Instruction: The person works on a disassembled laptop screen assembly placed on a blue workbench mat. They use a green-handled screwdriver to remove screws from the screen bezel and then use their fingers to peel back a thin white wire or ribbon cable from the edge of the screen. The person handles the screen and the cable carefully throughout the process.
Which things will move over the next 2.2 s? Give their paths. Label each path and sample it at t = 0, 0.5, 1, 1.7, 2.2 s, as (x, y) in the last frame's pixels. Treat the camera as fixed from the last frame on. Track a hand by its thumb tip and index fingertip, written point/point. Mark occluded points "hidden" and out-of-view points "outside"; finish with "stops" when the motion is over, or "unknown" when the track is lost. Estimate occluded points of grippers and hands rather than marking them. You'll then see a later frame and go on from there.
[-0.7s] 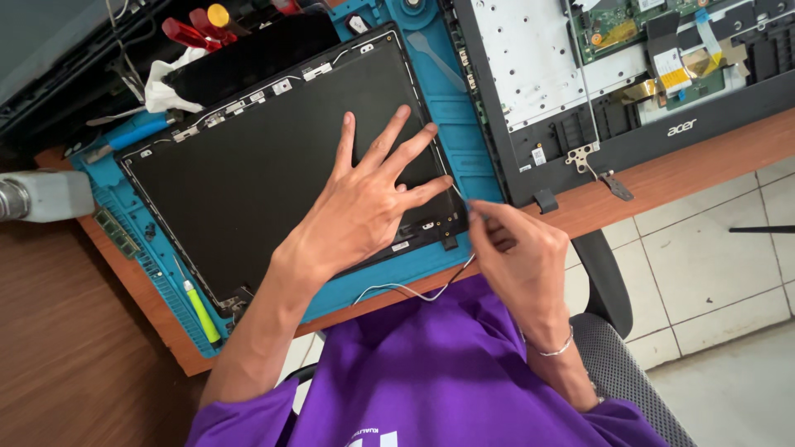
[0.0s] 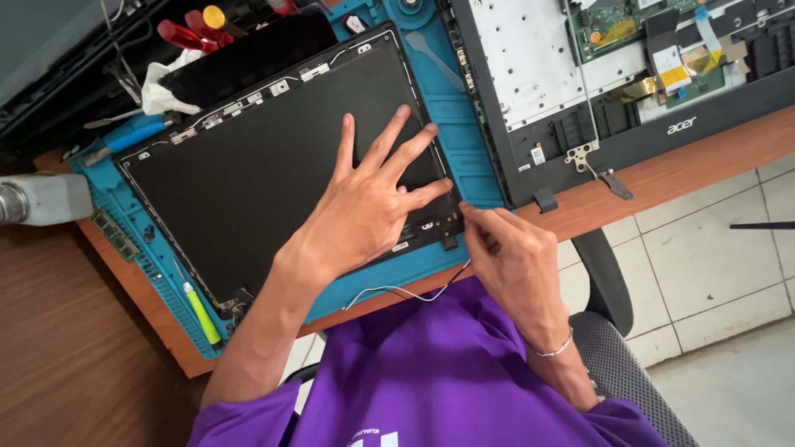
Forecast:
thin white antenna wire: (445, 287) (447, 287) (446, 290) (439, 298) (474, 300)
left hand: (402, 202)/(447, 186) (410, 209)/(449, 183) (405, 214)/(450, 190) stops
right hand: (470, 224)/(465, 203) (474, 218)/(473, 203) (466, 224)/(469, 209) (459, 237)/(456, 216) (475, 237)/(475, 225)

